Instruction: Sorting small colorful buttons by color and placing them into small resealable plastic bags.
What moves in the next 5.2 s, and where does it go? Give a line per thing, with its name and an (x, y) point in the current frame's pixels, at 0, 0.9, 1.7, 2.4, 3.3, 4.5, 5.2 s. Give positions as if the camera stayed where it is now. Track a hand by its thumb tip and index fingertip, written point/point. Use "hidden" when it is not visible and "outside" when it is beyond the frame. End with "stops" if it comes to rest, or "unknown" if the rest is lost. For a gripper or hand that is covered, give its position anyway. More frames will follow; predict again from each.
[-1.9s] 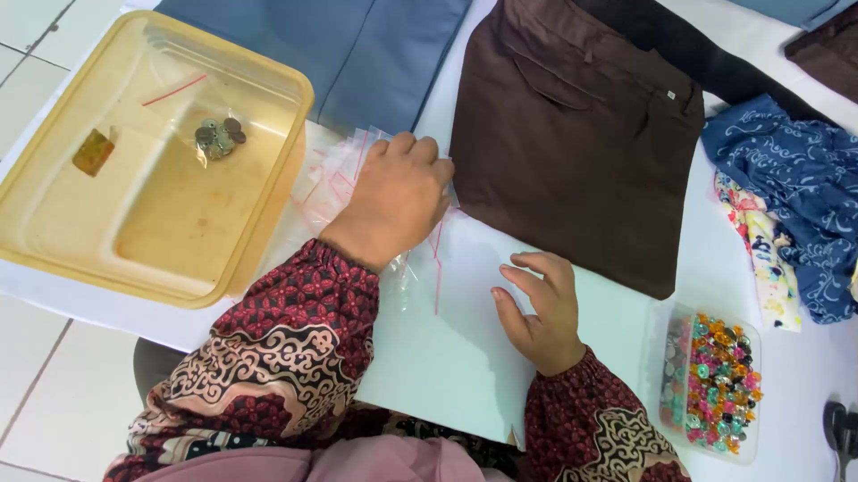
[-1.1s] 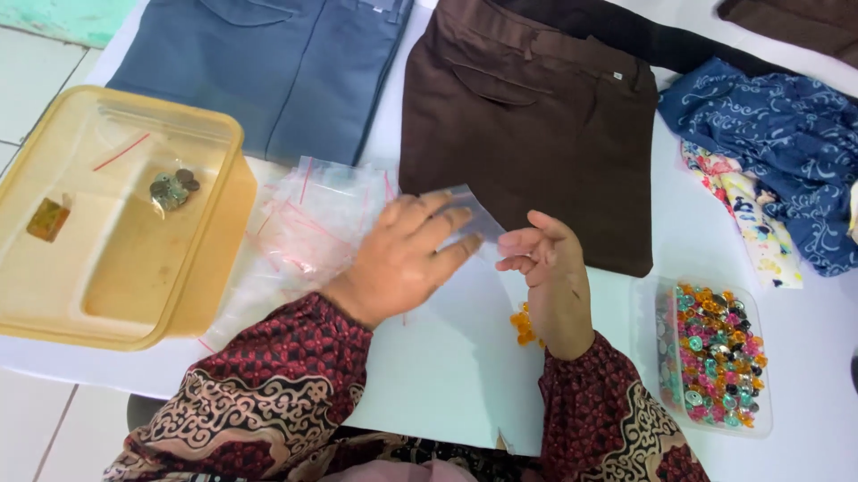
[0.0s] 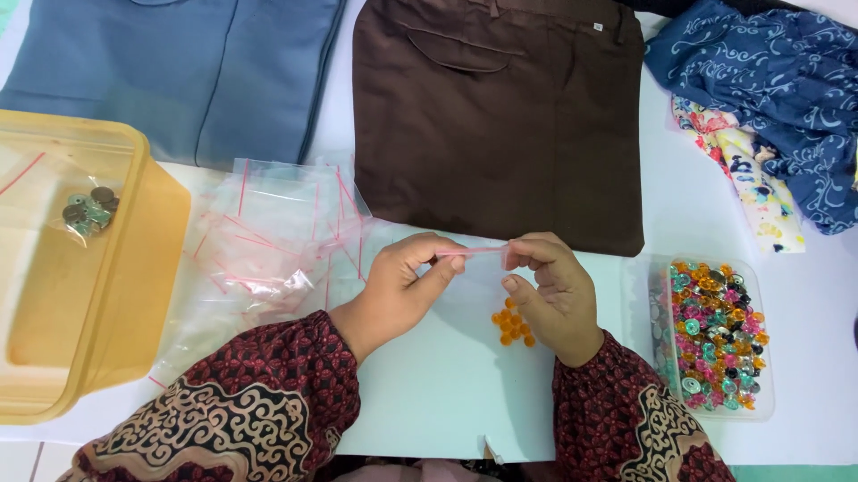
small clear zip bag: (475, 256) (469, 284) (483, 262) (502, 242) (478, 267) (461, 283) (462, 288)
left hand: (463, 259)/(469, 255) (469, 282)/(463, 287) (461, 267)/(467, 261) (458, 256)/(456, 237) (474, 280)/(495, 234) (476, 304)/(488, 252) (475, 309)/(488, 256)
right hand: (504, 274)/(507, 244) (495, 293)/(495, 292) (526, 261)/(529, 264) (539, 244)/(538, 262) (485, 276)/(477, 278) (525, 300)/(514, 294) (520, 304)/(524, 310)

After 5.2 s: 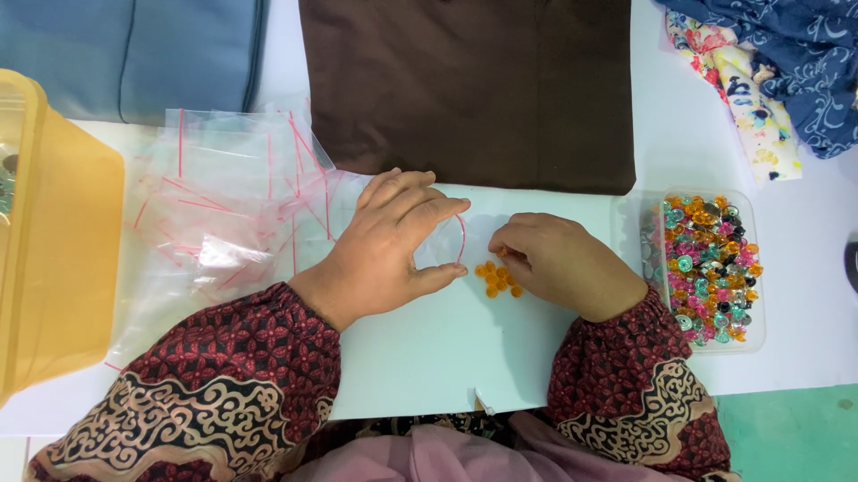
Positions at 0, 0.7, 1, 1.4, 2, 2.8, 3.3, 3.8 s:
small clear zip bag: (441, 242) (451, 258) (440, 230) (424, 211) (436, 234) (448, 255) (452, 266) (406, 191)
orange button: (488, 257) (476, 262) (441, 233) (424, 214) (428, 236) hidden hidden hidden
pinch of orange buttons: hidden hidden (485, 268) (485, 267) (509, 227) (475, 250) (455, 263) hidden
left hand: (456, 264)/(466, 205) (466, 286)/(476, 221) (464, 263)/(459, 187) (453, 245)/(436, 159) (464, 262)/(461, 193) (472, 285)/(472, 217) (470, 288)/(477, 228) (431, 220)/(408, 146)
right hand: (505, 255)/(510, 261) (476, 267)/(475, 261) (508, 230)/(508, 213) (479, 271)/(479, 263) (503, 236)/(504, 226) (502, 262)/(481, 261) (477, 267)/(475, 273) (509, 258)/(504, 257)

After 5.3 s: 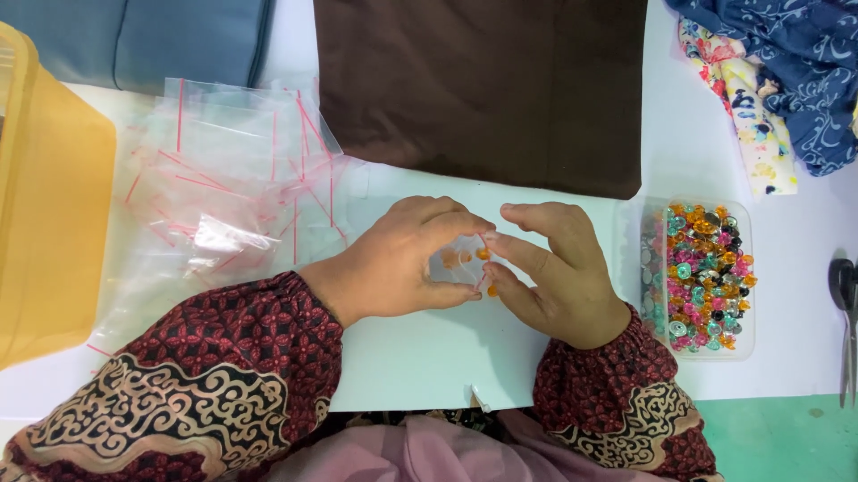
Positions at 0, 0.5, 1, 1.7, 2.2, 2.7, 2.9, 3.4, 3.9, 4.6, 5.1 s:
small clear zip bag: (460, 261) (414, 170) (444, 212) (464, 264) (424, 179) (434, 193) (443, 209) (465, 260) (457, 255) (511, 209) (495, 215)
pinch of orange buttons: (492, 289) (492, 289) (484, 277) (473, 261) hidden hidden hidden hidden hidden hidden hidden
pinch of orange buttons: (517, 287) (517, 287) (517, 287) (517, 287) (517, 287) (508, 291) (503, 284) (484, 262) hidden hidden hidden
left hand: (476, 287)/(491, 230) (423, 179)/(423, 118) (460, 244)/(461, 174) (479, 293)/(496, 235) (434, 209)/(439, 140) (452, 230)/(456, 159) (459, 245)/(465, 176) (479, 294)/(494, 234) (475, 273)/(491, 216) (448, 233)/(466, 202) (465, 243)/(470, 203)
right hand: (489, 261)/(489, 241) (487, 299)/(484, 270) (492, 272)/(492, 275) (495, 275)/(502, 283) (508, 286)/(504, 268) (506, 298)/(496, 289) (504, 261)/(499, 263) (487, 277)/(493, 277) (469, 285)/(472, 255) (566, 215)/(561, 212) (539, 213)/(550, 196)

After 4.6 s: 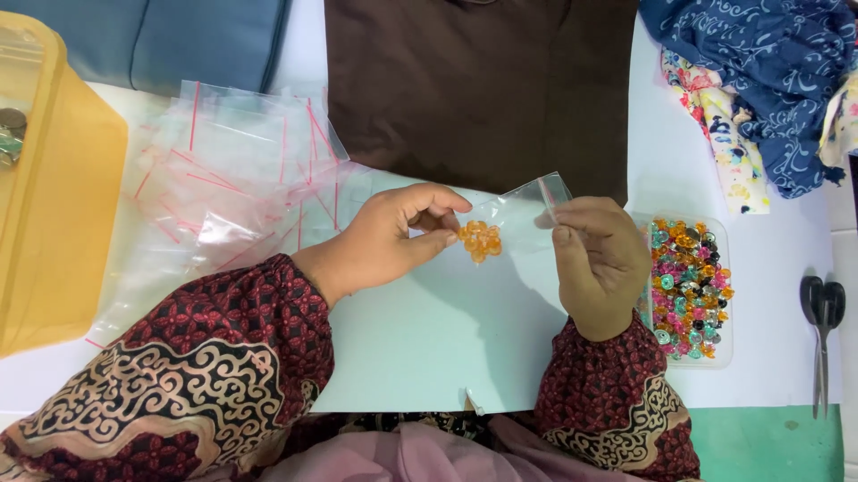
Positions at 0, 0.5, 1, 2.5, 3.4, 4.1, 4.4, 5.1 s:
small clear zip bag: (509, 217) (494, 223) (475, 223) (480, 201) stops
left hand: (449, 239)/(466, 210) (465, 248)/(471, 211) (460, 217)/(471, 220) (466, 227)/(484, 200) (446, 233)/(468, 191) stops
right hand: (561, 223)/(556, 221) (536, 222)/(546, 206) (480, 248)/(504, 183) (478, 247)/(496, 190) (493, 234)/(503, 189) (483, 245)/(496, 189) stops

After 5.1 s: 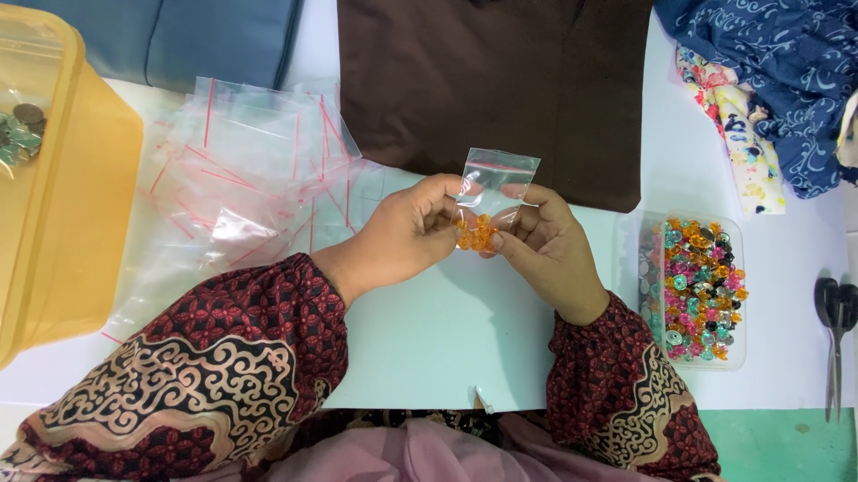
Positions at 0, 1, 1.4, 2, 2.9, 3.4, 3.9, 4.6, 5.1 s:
small clear zip bag: (491, 201) (491, 201) (490, 202) (489, 216) (473, 235) stops
left hand: (452, 232)/(478, 192) (453, 230)/(482, 193) (449, 229)/(479, 191) (461, 232)/(478, 222) (455, 232)/(466, 223) (451, 230)/(464, 221) (456, 226)/(466, 227) (455, 208)/(463, 219) (456, 216)/(461, 230)
right hand: (493, 243)/(502, 190) (495, 243)/(505, 187) (495, 241)/(504, 190) (486, 237)/(490, 226) (483, 246)/(488, 237) (489, 238)/(495, 232) (492, 232)/(495, 223) (502, 225)/(496, 224) (507, 231)/(498, 234)

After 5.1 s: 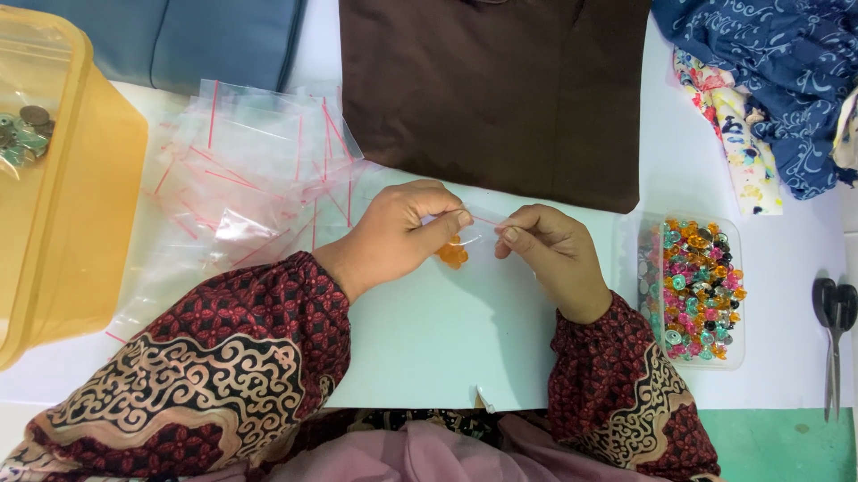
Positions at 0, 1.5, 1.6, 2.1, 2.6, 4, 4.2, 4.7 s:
small clear zip bag: (469, 238) (451, 243) (450, 243) (451, 245) (451, 245) (441, 262) (429, 269) hidden
left hand: (457, 215)/(462, 228) (420, 251)/(421, 245) (419, 252)/(422, 244) (419, 261)/(422, 245) (435, 255)/(430, 252) (434, 225)/(438, 226) (428, 235)/(441, 236) (316, 310)/(343, 318)
right hand: (507, 229)/(498, 232) (467, 252)/(462, 241) (467, 254)/(463, 242) (471, 254)/(466, 222) (464, 251)/(459, 238) (462, 233)/(465, 231) (470, 241)/(470, 237) (414, 283)/(415, 285)

